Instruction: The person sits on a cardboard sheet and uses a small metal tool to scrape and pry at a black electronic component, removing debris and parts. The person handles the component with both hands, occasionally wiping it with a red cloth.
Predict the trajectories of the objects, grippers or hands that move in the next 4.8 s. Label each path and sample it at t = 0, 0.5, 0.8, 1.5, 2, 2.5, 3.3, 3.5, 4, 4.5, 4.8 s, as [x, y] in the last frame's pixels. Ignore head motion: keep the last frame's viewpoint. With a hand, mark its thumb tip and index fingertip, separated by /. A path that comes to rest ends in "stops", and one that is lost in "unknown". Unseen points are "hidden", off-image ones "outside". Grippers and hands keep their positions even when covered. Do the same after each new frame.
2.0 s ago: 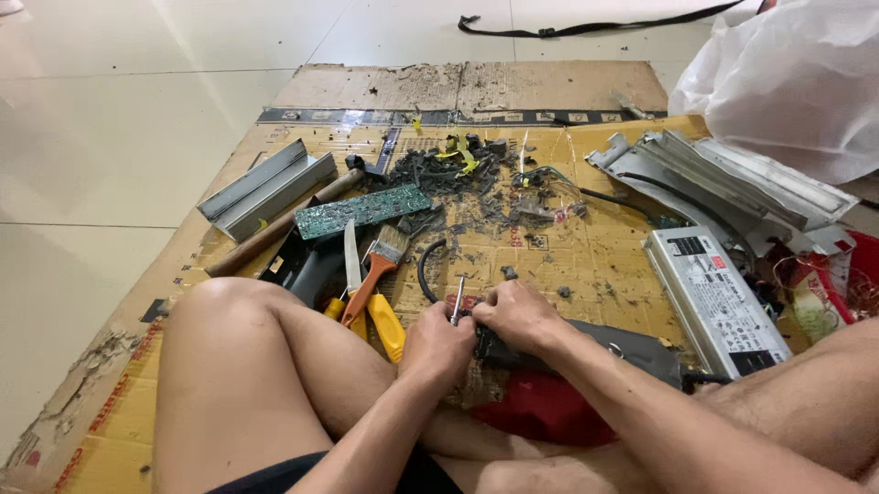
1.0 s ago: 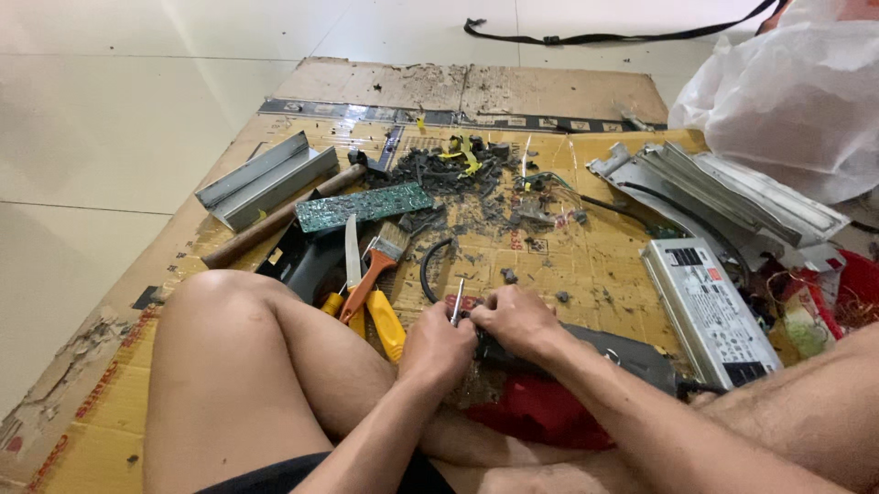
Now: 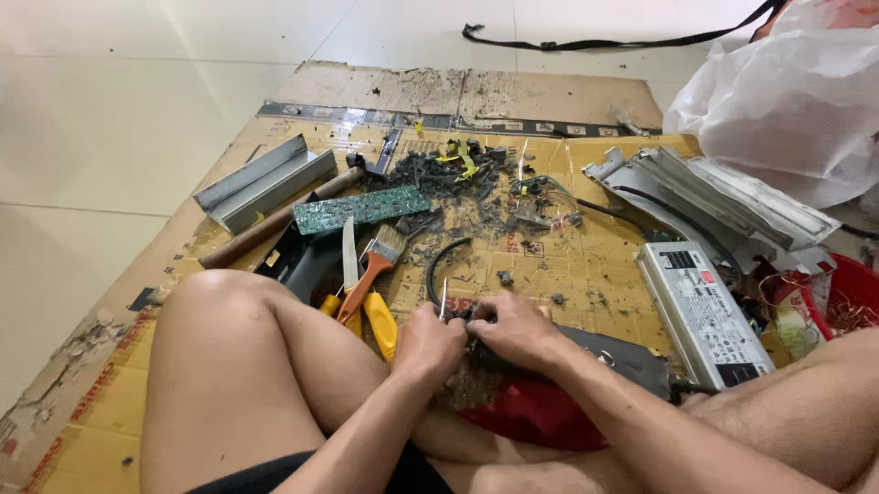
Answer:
right hand: [469, 320]/[470, 325] [472, 314]/[474, 325] [473, 316]/[481, 310] [466, 324]/[472, 323] [465, 322]/[475, 316] [474, 333]/[468, 331] [462, 325]/[467, 327] [462, 323]/[472, 327] stops

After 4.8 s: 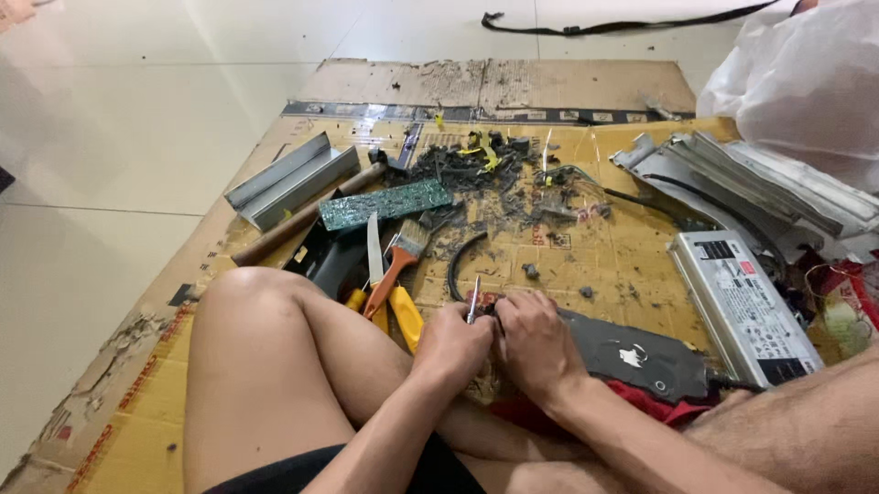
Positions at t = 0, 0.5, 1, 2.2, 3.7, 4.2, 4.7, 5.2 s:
small metal tool: [474, 301] [482, 298] [472, 304] [484, 302] hidden hidden [495, 321] [503, 319]
left hand: [491, 316]/[488, 325] [488, 321]/[484, 330] [486, 313]/[484, 320] [494, 317]/[493, 323] [486, 342]/[494, 351] [490, 346]/[493, 351] [486, 325]/[499, 328] [527, 319]/[522, 333]
right hand: [493, 316]/[502, 319] [506, 320]/[503, 313] [496, 316]/[507, 312] [496, 316]/[495, 312] [520, 372]/[547, 305] [524, 372]/[548, 305] [527, 381]/[545, 312] [536, 373]/[543, 312]

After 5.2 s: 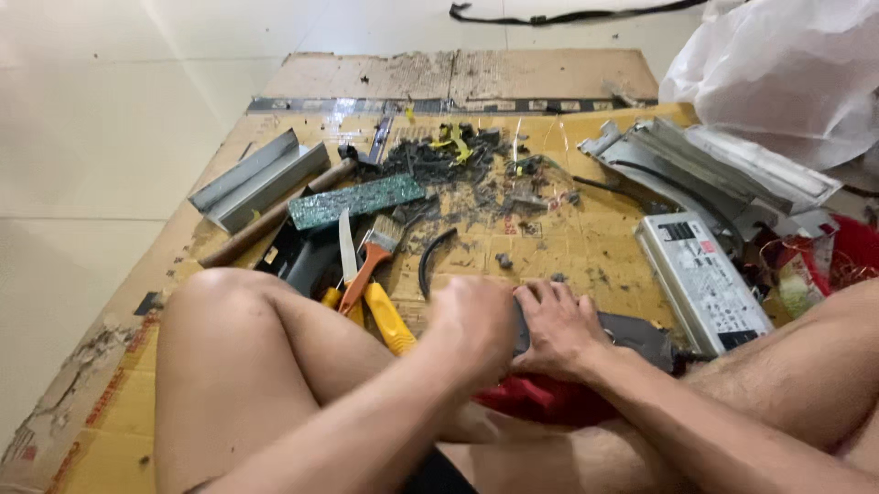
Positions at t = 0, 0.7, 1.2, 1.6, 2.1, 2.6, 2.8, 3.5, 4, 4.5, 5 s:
small metal tool: [474, 308] [484, 306] hidden hidden hidden [449, 293] [455, 299] [455, 290] [463, 297] [461, 314] hidden
black electronic component with cable: [571, 333] [575, 322] [575, 326] [577, 326] [577, 320] [551, 328] [545, 339] [549, 331] [550, 331] [563, 329] [576, 322]
left hand: [498, 306]/[494, 320] [495, 335]/[496, 338] [510, 322]/[503, 328] [535, 319]/[511, 305] [542, 321]/[531, 318] [440, 316]/[460, 308] [449, 307]/[464, 298] [448, 301]/[460, 298] [460, 323]/[470, 306] [455, 330]/[460, 320] [467, 308]/[471, 319]
right hand: [511, 359]/[515, 299] [523, 329]/[521, 296] [513, 326]/[519, 296] [521, 318]/[523, 295] [524, 318]/[519, 297] [473, 312]/[472, 300] [471, 313]/[472, 302] [477, 295]/[474, 297] [481, 297]/[473, 298] [509, 214]/[528, 185] [491, 335]/[520, 287]

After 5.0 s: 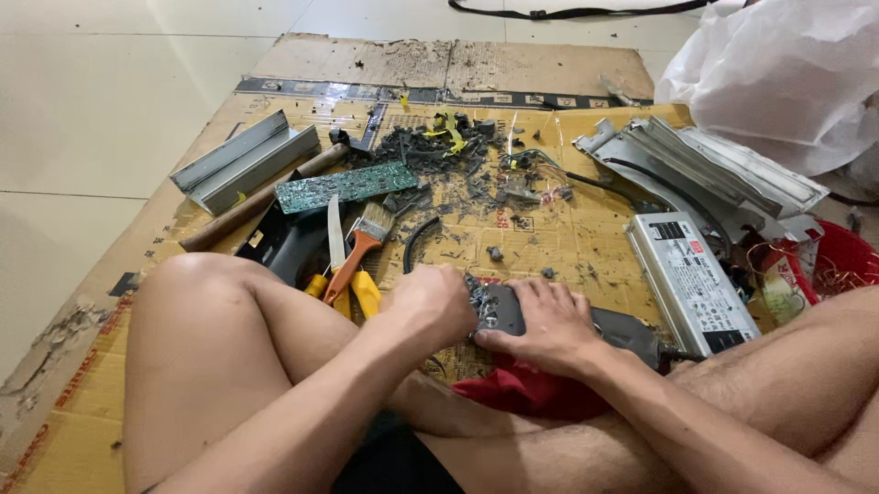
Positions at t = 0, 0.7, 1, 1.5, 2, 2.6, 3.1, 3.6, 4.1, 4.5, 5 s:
left hand: [455, 306]/[459, 317] [470, 288]/[466, 298] [452, 295]/[463, 295] [453, 316]/[454, 322] [508, 324]/[499, 328] [461, 316]/[468, 318] [474, 311]/[467, 310] [471, 311]/[469, 317] [456, 319]/[470, 323] [444, 312]/[451, 316] [454, 315]/[470, 317]

